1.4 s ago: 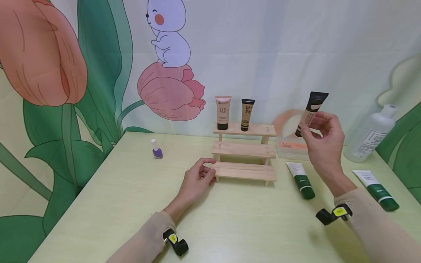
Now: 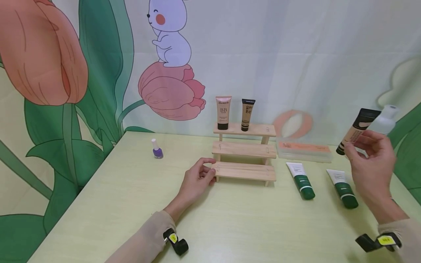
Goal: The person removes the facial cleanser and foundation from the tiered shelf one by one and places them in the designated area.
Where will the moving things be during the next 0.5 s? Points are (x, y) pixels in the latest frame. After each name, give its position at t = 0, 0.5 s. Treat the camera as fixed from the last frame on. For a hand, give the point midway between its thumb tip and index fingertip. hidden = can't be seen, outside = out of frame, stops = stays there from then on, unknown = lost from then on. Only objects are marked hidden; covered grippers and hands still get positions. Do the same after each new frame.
large black and beige foundation tube: (357, 131) (377, 141)
right hand: (342, 137) (359, 146)

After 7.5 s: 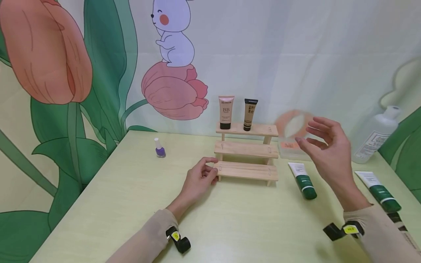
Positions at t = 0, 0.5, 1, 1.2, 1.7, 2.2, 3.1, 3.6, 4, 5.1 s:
small tan foundation tube with black ends: (249, 115) (249, 115) (249, 115) (249, 115) (249, 115) (250, 115) (280, 118) (307, 130) (334, 142) (370, 197)
right hand: (298, 129) (270, 119) (254, 116) (250, 116) (246, 116) (245, 116) (273, 119) (298, 132) (322, 144) (355, 193)

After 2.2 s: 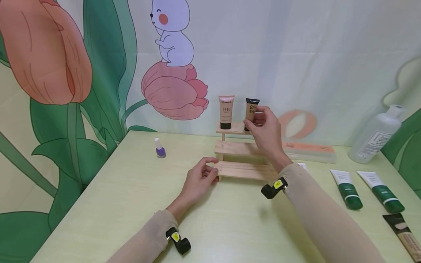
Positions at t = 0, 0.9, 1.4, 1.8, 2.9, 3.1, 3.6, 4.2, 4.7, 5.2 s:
small tan foundation tube with black ends: (251, 115) (281, 118) (308, 130) (336, 142) (372, 197) (371, 208) (366, 229) (360, 235) (362, 237) (362, 238)
right hand: (246, 116) (274, 119) (299, 132) (324, 144) (358, 194) (356, 201) (355, 220) (351, 229) (354, 227) (362, 221)

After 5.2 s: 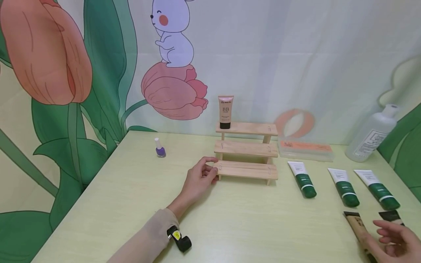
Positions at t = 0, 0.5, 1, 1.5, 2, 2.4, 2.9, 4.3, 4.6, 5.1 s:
pink BB cream tube: (226, 112) (226, 112) (226, 112) (226, 112) (226, 112) (226, 112) (226, 112) (226, 112) (228, 111) (253, 104)
right hand: (359, 218) (363, 207) (346, 187) (319, 157) (291, 137) (271, 125) (245, 116) (225, 114) (228, 113) (250, 108)

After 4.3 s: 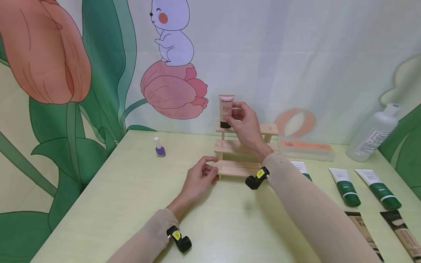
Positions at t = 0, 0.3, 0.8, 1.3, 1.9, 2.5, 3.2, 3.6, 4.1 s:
pink BB cream tube: (226, 111) (228, 110) (253, 104) (283, 112) (318, 137) (331, 174) (326, 215) (320, 222) hidden
right hand: (225, 113) (228, 112) (250, 107) (277, 115) (308, 138) (322, 172) (316, 205) (311, 211) unknown

